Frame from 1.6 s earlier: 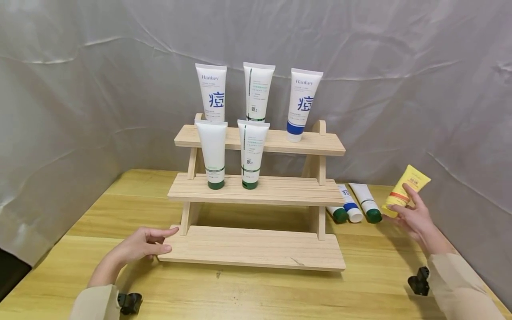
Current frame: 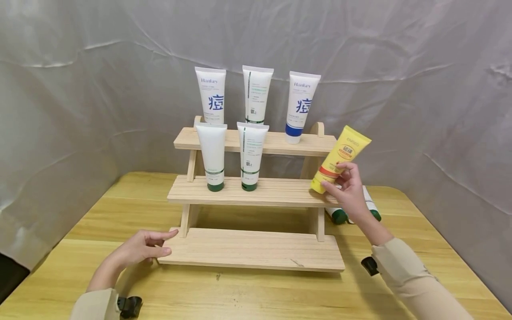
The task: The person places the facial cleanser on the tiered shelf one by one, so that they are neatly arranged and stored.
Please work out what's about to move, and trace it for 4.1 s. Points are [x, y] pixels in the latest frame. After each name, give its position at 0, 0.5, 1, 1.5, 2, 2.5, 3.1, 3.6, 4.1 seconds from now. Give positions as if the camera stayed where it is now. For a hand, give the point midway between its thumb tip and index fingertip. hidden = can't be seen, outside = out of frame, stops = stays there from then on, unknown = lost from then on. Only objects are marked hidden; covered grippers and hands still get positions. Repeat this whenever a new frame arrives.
yellow cleanser tube: [340, 160] [313, 159] [299, 160] stops
right hand: [330, 175] [308, 173] [296, 176] [297, 180] [299, 187] [321, 194] [342, 200] [352, 204] [365, 203]

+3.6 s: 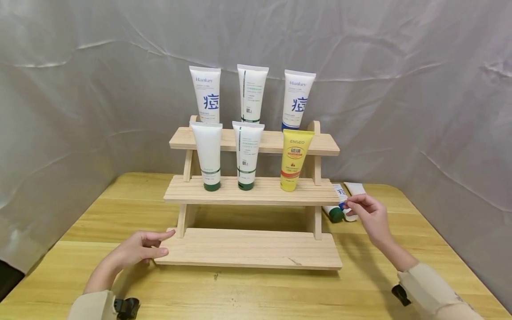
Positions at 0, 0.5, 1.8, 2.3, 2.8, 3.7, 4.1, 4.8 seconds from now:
white tube with green cap: [357, 190] [357, 190] [360, 199] [360, 202] [368, 206] [391, 187] [390, 178] [367, 174]
right hand: [349, 202] [362, 201] [362, 201] [361, 204] [365, 206] [382, 191] [375, 187] [354, 189]

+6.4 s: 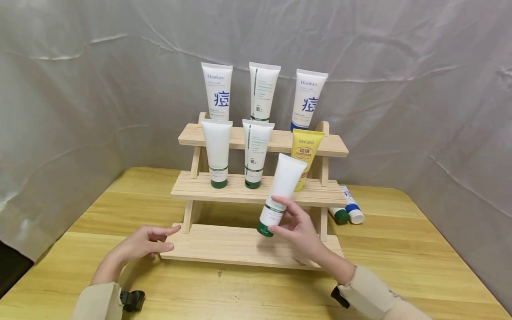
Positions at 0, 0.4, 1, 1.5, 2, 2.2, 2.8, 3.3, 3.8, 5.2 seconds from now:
white tube with green cap: [282, 195] [261, 202] [240, 203] [216, 208] [207, 213] stops
right hand: [272, 213] [252, 219] [229, 220] [211, 225] [206, 230] [207, 232] [214, 237] [243, 235] [269, 234] [342, 227]

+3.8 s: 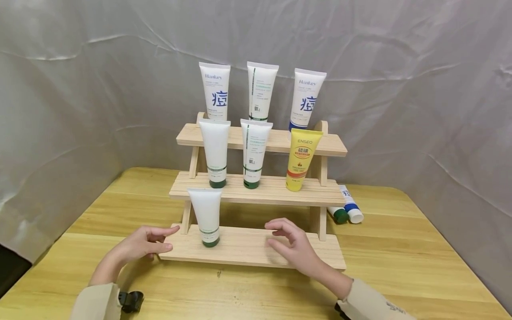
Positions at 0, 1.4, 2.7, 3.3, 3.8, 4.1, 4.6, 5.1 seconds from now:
white and blue cleanser tube: [350, 204] [350, 204] [350, 204] [350, 204] [351, 207] [353, 208] [353, 202] [361, 196]
right hand: [268, 234] [341, 227] [353, 205] [352, 204] [351, 205] [354, 205] [359, 204] [363, 197]

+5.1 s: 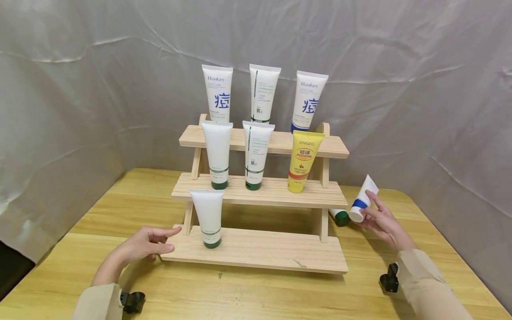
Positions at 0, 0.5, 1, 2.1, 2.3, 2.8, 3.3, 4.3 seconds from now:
white and blue cleanser tube: [363, 198] [372, 201] [380, 203] [362, 203] [348, 204] [311, 208] [284, 209] [254, 216]
right hand: [365, 199] [365, 203] [374, 208] [351, 217] [337, 220] [303, 227] [276, 226] [252, 233]

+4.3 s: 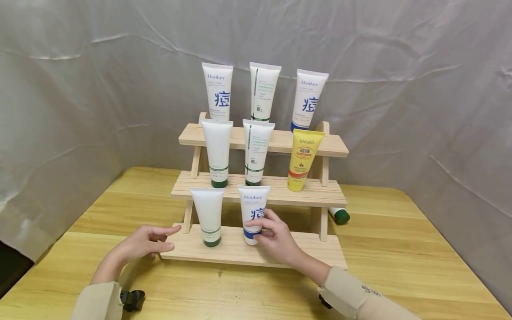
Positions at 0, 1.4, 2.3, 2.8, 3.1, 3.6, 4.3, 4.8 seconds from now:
right hand: [252, 231] [263, 239] [306, 240] [327, 236] [335, 229] [340, 217] [340, 207] [336, 207]

